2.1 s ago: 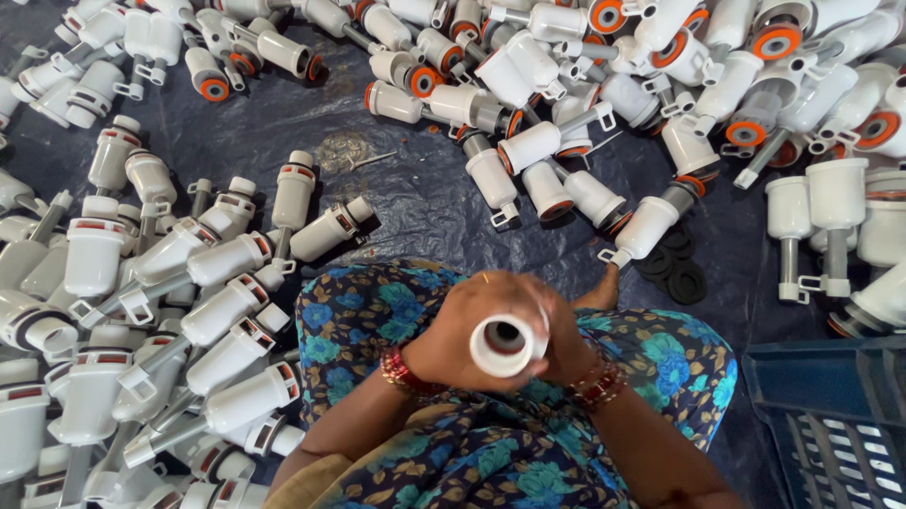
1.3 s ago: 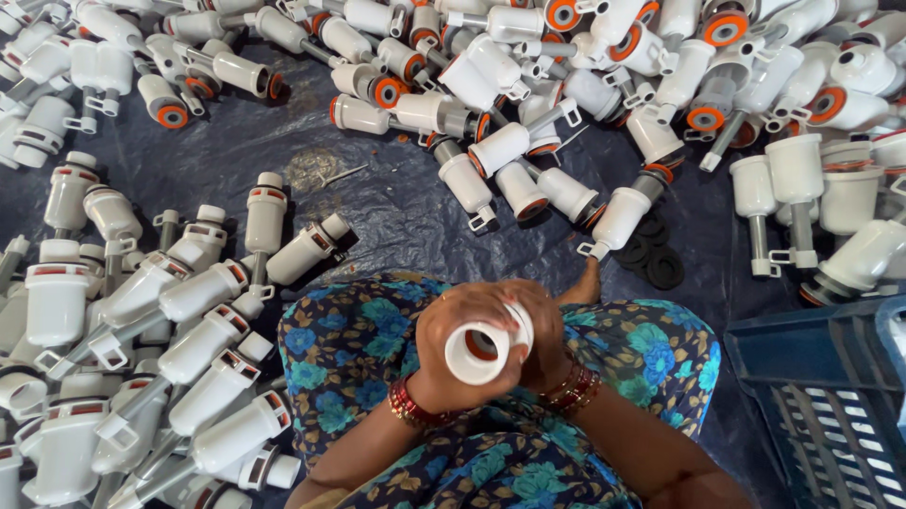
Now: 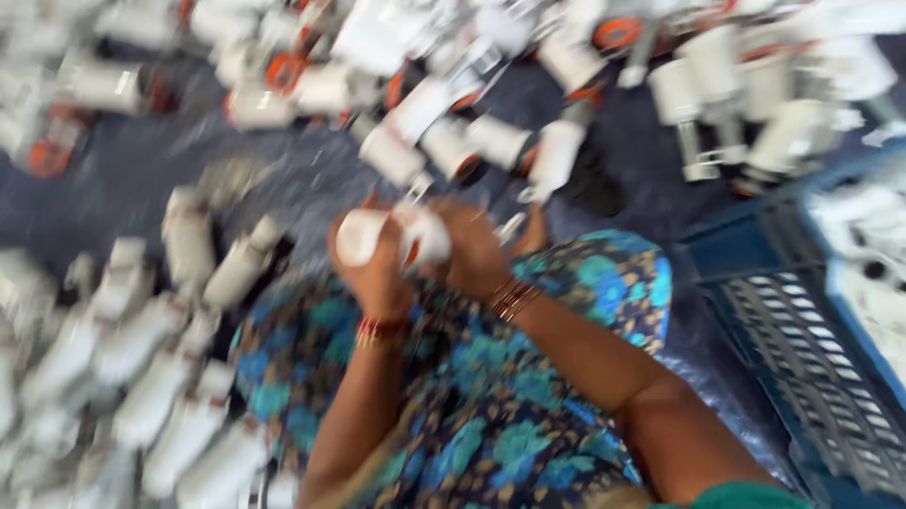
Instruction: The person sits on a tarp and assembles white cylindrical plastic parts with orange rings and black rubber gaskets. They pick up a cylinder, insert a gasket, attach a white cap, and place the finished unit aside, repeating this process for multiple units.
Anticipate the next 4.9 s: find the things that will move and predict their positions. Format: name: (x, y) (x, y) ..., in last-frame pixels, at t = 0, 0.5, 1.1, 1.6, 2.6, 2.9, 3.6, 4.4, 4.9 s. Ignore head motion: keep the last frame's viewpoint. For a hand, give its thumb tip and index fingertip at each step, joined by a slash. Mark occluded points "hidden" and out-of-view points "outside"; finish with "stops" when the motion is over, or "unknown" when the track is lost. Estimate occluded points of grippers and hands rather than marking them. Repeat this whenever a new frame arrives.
white cylinder assembly with white cap: (399, 236) (415, 252) (442, 227) (416, 217) (436, 226) (450, 220) (453, 238) (448, 225) (449, 220)
black rubber gasket: hidden hidden hidden hidden (528, 164) (452, 210) (447, 238) (441, 227) hidden
left hand: (390, 220)/(366, 207) (440, 251)/(415, 230) (471, 233)/(446, 205) (448, 214)/(421, 196) (465, 235)/(434, 202) (433, 231)/(440, 198) (419, 214)/(441, 206) (430, 231)/(426, 189) (433, 226)/(434, 188)
right hand: (413, 267)/(428, 208) (422, 281)/(443, 222) (585, 179)/(595, 154) (606, 229)/(615, 184) (556, 162)/(552, 154) (462, 202)/(455, 183) (464, 217)/(451, 211) (438, 243)/(443, 195) (439, 241)/(443, 191)

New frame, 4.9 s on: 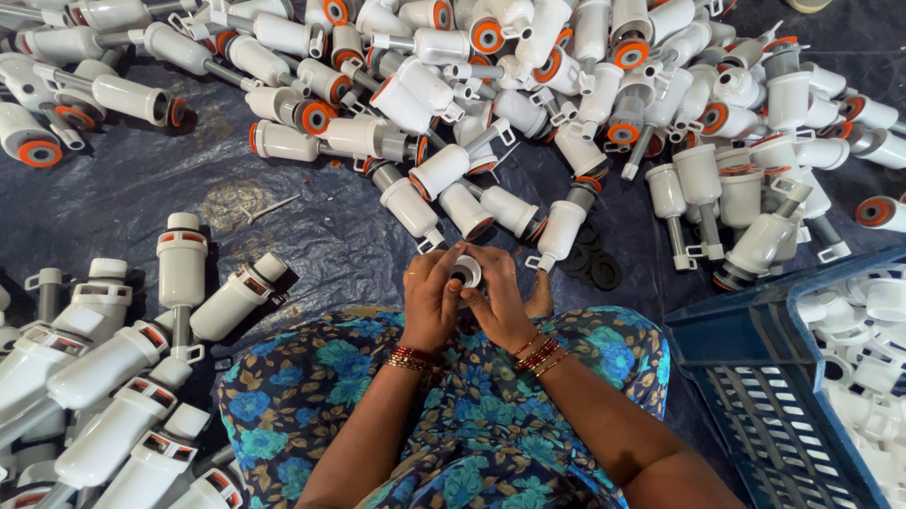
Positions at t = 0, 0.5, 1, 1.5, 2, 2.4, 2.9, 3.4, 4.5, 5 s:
white cylinder assembly with white cap: (464, 274) (465, 273) (466, 271) (468, 269) (465, 275) (462, 274) (64, 336) (63, 414) stops
black rubber gasket: hidden hidden hidden hidden (454, 283) (453, 281) (139, 287) hidden (118, 369) (118, 369)
white cylinder with orange ring: (511, 212) (511, 212) (511, 212) (511, 212) (511, 212) (511, 212) (511, 212) (506, 201) (451, 270) (443, 272)
left hand: (459, 280)/(459, 244) (459, 278)/(459, 243) (456, 278)/(456, 244) (468, 281)/(453, 248) (481, 292)/(463, 253) (473, 292)/(456, 253) (257, 236)/(165, 267) (416, 259)/(402, 238) (420, 257)/(413, 244) (451, 289)/(441, 251)
right hand: (461, 294)/(465, 247) (463, 292)/(464, 248) (460, 290)/(464, 246) (479, 285)/(469, 242) (494, 285)/(465, 249) (489, 288)/(472, 242) (512, 216)/(519, 196) (513, 223)/(527, 182) (443, 290)/(464, 238) (447, 287)/(455, 244)

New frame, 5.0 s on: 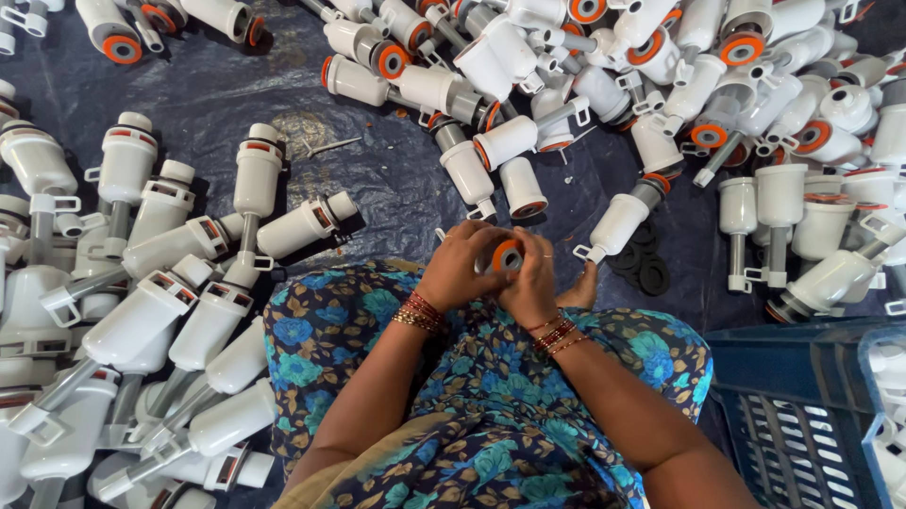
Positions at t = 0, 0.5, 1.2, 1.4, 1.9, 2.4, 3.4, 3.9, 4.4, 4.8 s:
white cylinder with orange ring: (501, 254) (501, 257) (494, 253) (503, 254) (517, 257) (537, 251) (598, 267) (612, 275) (593, 257) (609, 257)
black rubber gasket: hidden hidden hidden hidden hidden hidden (635, 226) (522, 255) hidden hidden
left hand: (507, 274)/(504, 233) (507, 275)/(491, 235) (496, 261)/(486, 239) (504, 269)/(502, 248) (510, 269)/(511, 258) (509, 265)/(509, 256) (501, 255)/(502, 243) (504, 256)/(504, 252) (489, 249)/(489, 243) (492, 254)/(494, 243)
right hand: (499, 270)/(519, 229) (500, 273)/(508, 234) (507, 263)/(506, 234) (509, 260)/(505, 240) (699, 216)/(705, 198) (644, 311)/(652, 284) (661, 232)/(664, 220) (548, 255)/(552, 243) (706, 277)/(717, 266) outside

